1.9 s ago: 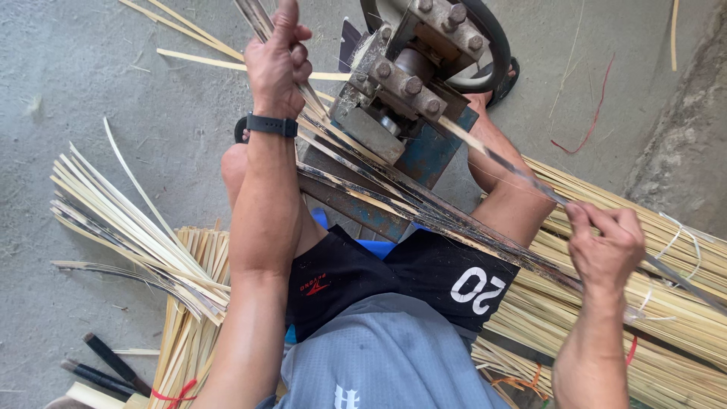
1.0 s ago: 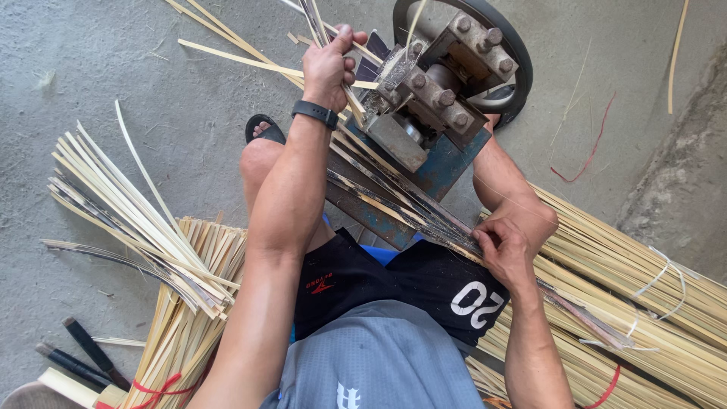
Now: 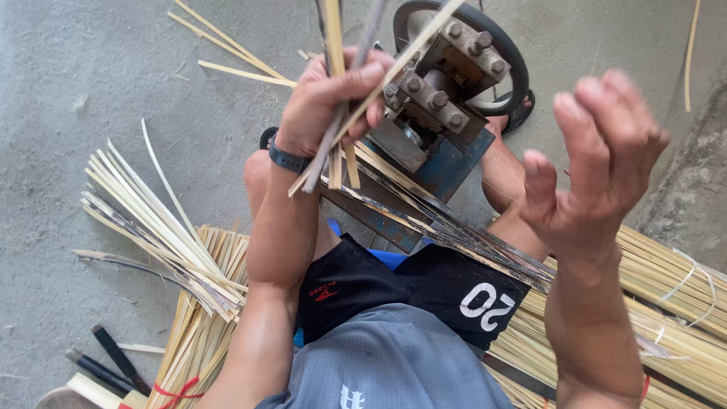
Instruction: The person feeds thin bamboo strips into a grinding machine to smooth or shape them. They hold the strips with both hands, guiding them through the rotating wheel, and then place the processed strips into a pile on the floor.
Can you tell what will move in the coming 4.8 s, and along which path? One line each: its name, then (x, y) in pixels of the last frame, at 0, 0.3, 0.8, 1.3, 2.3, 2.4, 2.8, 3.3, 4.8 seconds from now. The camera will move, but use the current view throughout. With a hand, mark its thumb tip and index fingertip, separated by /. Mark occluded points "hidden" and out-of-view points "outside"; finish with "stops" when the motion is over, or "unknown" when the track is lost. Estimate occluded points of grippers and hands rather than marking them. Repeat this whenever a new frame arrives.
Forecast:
bunch of bamboo strips: (337, 74) (386, 91) (269, 40) (322, 40) (243, 62) (257, 61) (288, 51) (311, 56) (329, 66)
dark-edged bamboo strip: (392, 74) (496, 148) (566, 225) (455, 131) hidden hidden hidden hidden hidden
tan and grey bamboo strip: hidden hidden hidden hidden (517, 228) (531, 234) (572, 224) (461, 139) hidden
left hand: (372, 67)/(391, 68) (405, 126)/(420, 132) (299, 22)/(310, 25) (357, 34)/(353, 28) (235, 18)/(254, 48) (238, 18)/(265, 49) (305, 20)/(307, 33) (342, 41)/(335, 57) (360, 47)/(339, 43)
right hand: (524, 152)/(555, 97) (515, 157)/(533, 125) (542, 207)/(551, 201) (510, 183)/(517, 174) (538, 240)/(547, 234) (574, 241)/(574, 243) (578, 219)/(582, 226) (538, 209)/(546, 206) (543, 219)/(563, 210)

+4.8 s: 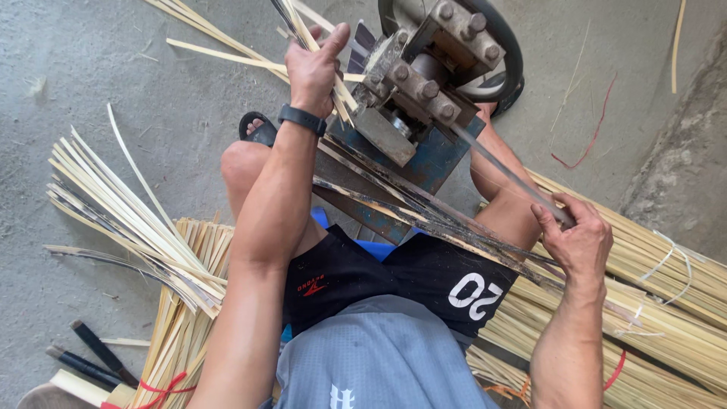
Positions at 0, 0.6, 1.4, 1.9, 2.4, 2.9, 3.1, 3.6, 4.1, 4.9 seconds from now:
bunch of bamboo strips: (311, 48) (305, 48) (300, 38) (293, 41) (272, 25) (279, 34) (303, 38) (314, 39) (264, 33) (310, 31)
grey bamboo strip: (460, 132) (334, 44) hidden hidden hidden hidden hidden hidden hidden hidden
pinkish-brown bamboo strip: hidden (522, 216) (576, 217) (456, 123) (312, 38) hidden hidden hidden hidden hidden
yellow bamboo strip with dark back: hidden hidden (491, 242) (491, 242) (561, 241) (567, 203) (479, 144) (349, 24) hidden hidden
dark mottled bamboo strip: hidden hidden hidden hidden (477, 233) (477, 233) (477, 233) (480, 236) (524, 228) (526, 172)
left hand: (345, 27)/(322, 23) (318, 16)/(315, 21) (326, 14)/(322, 12) (330, 20)/(311, 27) (294, 7)/(289, 10) (301, 10)/(296, 0) (329, 13)/(322, 6) outside/(328, 7) outside/(257, 4) (348, 23)/(332, 11)
right hand: (535, 206)/(556, 198) (523, 217)/(523, 213) (566, 203)/(566, 210) (512, 222)/(535, 198) (561, 240)/(561, 244) (544, 185)/(547, 187) (534, 186)/(542, 187) (477, 221)/(478, 217) (552, 239)/(552, 234) (580, 212)/(584, 214)

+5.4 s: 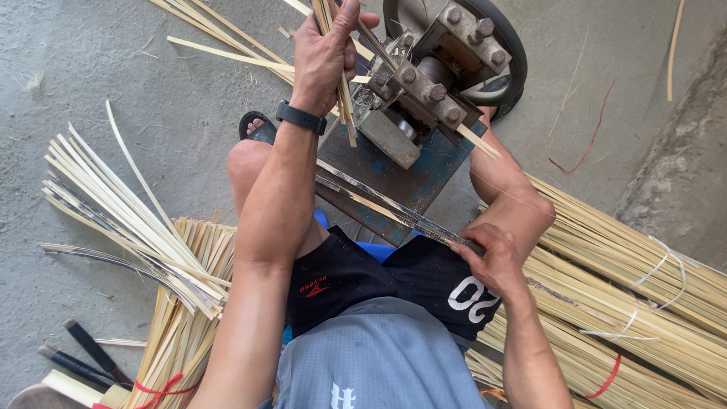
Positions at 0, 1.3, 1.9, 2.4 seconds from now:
bunch of bamboo strips: (329, 40) (320, 37) (288, 31) (298, 38)
mottled bamboo strip: (466, 243) (481, 150) (332, 41) hidden
black-patched bamboo strip: (463, 250) (463, 250) (539, 250) (577, 223)
left hand: (346, 6)/(353, 20) (342, 8)/(341, 19) outside (321, 12)/(316, 4)
right hand: (459, 245)/(466, 234) (555, 217)/(569, 213) (557, 262)/(559, 259) (594, 231)/(600, 234)

